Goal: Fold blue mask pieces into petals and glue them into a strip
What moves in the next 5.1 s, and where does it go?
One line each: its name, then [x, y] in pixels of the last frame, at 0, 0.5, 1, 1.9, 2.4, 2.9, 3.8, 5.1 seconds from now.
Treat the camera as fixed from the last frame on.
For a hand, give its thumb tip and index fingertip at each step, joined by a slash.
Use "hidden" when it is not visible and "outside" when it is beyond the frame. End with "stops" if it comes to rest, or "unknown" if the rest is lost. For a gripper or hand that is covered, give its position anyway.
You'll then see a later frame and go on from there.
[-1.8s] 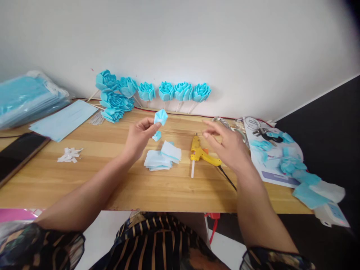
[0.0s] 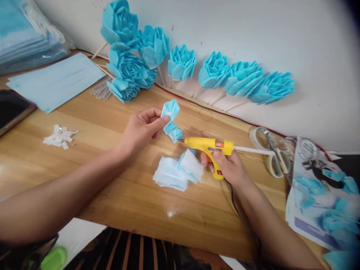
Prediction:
folded blue mask petal: [170, 110] [174, 116] [174, 116] [172, 114] [180, 121] [179, 120] [177, 117] [177, 117]
yellow hot glue gun: [210, 148] [210, 147] [212, 145] [208, 149] [222, 150] [252, 162] [300, 199] [252, 170]
left hand: [170, 118]/[166, 123] [174, 123]/[169, 128] [173, 123]/[170, 128] [172, 122]/[170, 126] [178, 129]/[175, 132] unknown
right hand: [210, 148]/[196, 144] [207, 149]/[205, 164] [208, 147]/[205, 160] [199, 155]/[201, 132] [223, 141]/[208, 141] [241, 159]/[231, 145] [277, 195]/[270, 187] [255, 180]/[264, 163]

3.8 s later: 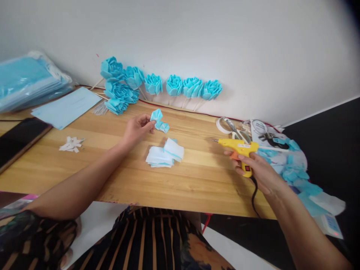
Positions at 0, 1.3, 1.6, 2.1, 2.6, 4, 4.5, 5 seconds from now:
folded blue mask petal: [156, 116] [156, 116] [156, 116] [157, 117] [159, 117] [159, 117] [160, 119] [166, 124]
yellow hot glue gun: [239, 149] [216, 143] [215, 140] [216, 140] [216, 143] [231, 130] [219, 140] [222, 144]
left hand: [158, 122]/[154, 125] [156, 122]/[153, 126] [156, 122]/[153, 126] [157, 123]/[154, 126] [158, 124]/[156, 127] [160, 124]/[155, 127] [161, 125]/[157, 128] [166, 130]/[162, 132]
right hand: [233, 154]/[230, 152] [226, 154]/[223, 137] [232, 148]/[220, 137] [232, 151]/[226, 138] [233, 153]/[226, 140] [235, 146]/[242, 128] [233, 153]/[230, 136] [189, 129]/[185, 119]

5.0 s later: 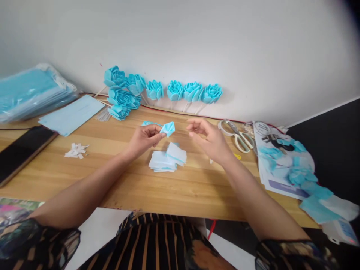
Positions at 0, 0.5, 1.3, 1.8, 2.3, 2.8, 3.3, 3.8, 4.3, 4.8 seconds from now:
folded blue mask petal: [168, 129] [166, 127] [185, 122] [185, 121] [184, 121] [179, 142] [170, 151] stops
strip of blue petals: [150, 124] [150, 124] [150, 124] [150, 124] [150, 124] [149, 143] [151, 149] [152, 150] [153, 151] [157, 151]
left hand: [168, 135]/[164, 137] [166, 133]/[164, 132] [160, 126]/[157, 130] [168, 124]/[165, 126] [164, 129]/[163, 129] [161, 136]/[155, 134] [161, 144]/[162, 141] [162, 147]/[166, 141] [163, 147]/[169, 144] [166, 152]/[172, 143]
right hand: [190, 134]/[187, 124] [188, 118]/[188, 110] [188, 122]/[188, 113] [189, 121]/[189, 114] [188, 122]/[187, 114] [183, 138]/[179, 127] [172, 150]/[172, 135] [171, 150]/[170, 133] [171, 150]/[169, 131] [171, 151]/[169, 130]

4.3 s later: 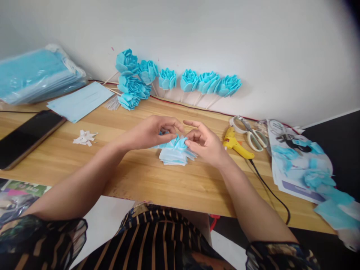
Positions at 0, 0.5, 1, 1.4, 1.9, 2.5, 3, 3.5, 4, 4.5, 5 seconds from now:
folded blue mask petal: [181, 143] [182, 143] [183, 140] [184, 138] [189, 133] [190, 135] [189, 136] [186, 134] [190, 132] [188, 128] [190, 128]
strip of blue petals: [166, 142] [169, 142] [171, 143] [172, 143] [173, 138] [176, 139] [177, 136] [176, 138] [178, 138] [175, 135] [179, 131]
left hand: [177, 138]/[184, 135] [181, 143]/[186, 135] [179, 139]/[188, 128] [181, 138]/[189, 125] [180, 129]/[180, 128] [181, 132]/[174, 138] [184, 138]/[180, 139] [181, 135]/[178, 138] [185, 131]/[182, 137] [178, 128]/[176, 132] [183, 141]/[179, 137]
right hand: [184, 142]/[182, 123] [184, 143]/[182, 121] [193, 132]/[187, 116] [178, 145]/[178, 122] [183, 138]/[185, 119] [184, 142]/[182, 124] [184, 143]/[182, 122] [183, 140]/[183, 120] [187, 137]/[187, 119] [189, 133]/[186, 118] [186, 136]/[185, 120]

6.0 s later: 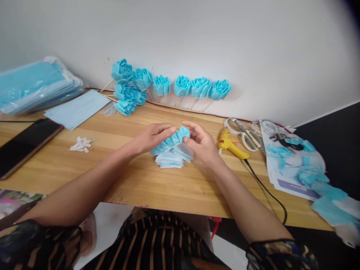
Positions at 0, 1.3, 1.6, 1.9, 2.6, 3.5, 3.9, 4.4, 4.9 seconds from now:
folded blue mask petal: [184, 133] [179, 132] [184, 132] [184, 133] [199, 126] [194, 129] [186, 133] [184, 138] [186, 136]
strip of blue petals: [170, 141] [167, 143] [171, 140] [171, 140] [190, 127] [180, 116] [175, 117] [177, 119] [179, 119]
left hand: [179, 130]/[167, 141] [176, 135]/[172, 137] [176, 128]/[173, 138] [176, 136]/[175, 137] [181, 131]/[179, 137] [185, 136]/[183, 121] [181, 135]/[178, 122] [182, 136]/[178, 124] [186, 142]/[184, 127]
right hand: [181, 138]/[181, 124] [181, 139]/[179, 123] [184, 137]/[182, 123] [187, 133]/[182, 123] [193, 127]/[198, 110] [188, 132]/[193, 113] [182, 137]/[184, 117] [189, 130]/[188, 119] [178, 139]/[182, 119]

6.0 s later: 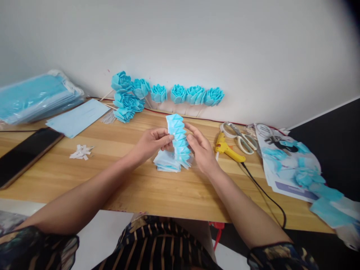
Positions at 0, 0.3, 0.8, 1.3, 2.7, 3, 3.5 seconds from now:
folded blue mask petal: [184, 160] [185, 161] [182, 164] [179, 168] [175, 171] [176, 168] [179, 167]
strip of blue petals: [179, 139] [181, 140] [182, 148] [180, 153] [179, 157] [179, 153] [181, 151]
left hand: [178, 137]/[172, 145] [181, 142]/[173, 147] [181, 143]/[172, 153] [181, 142]/[172, 147] [179, 147]/[172, 150] [178, 143]/[172, 147] [180, 142]/[172, 149]

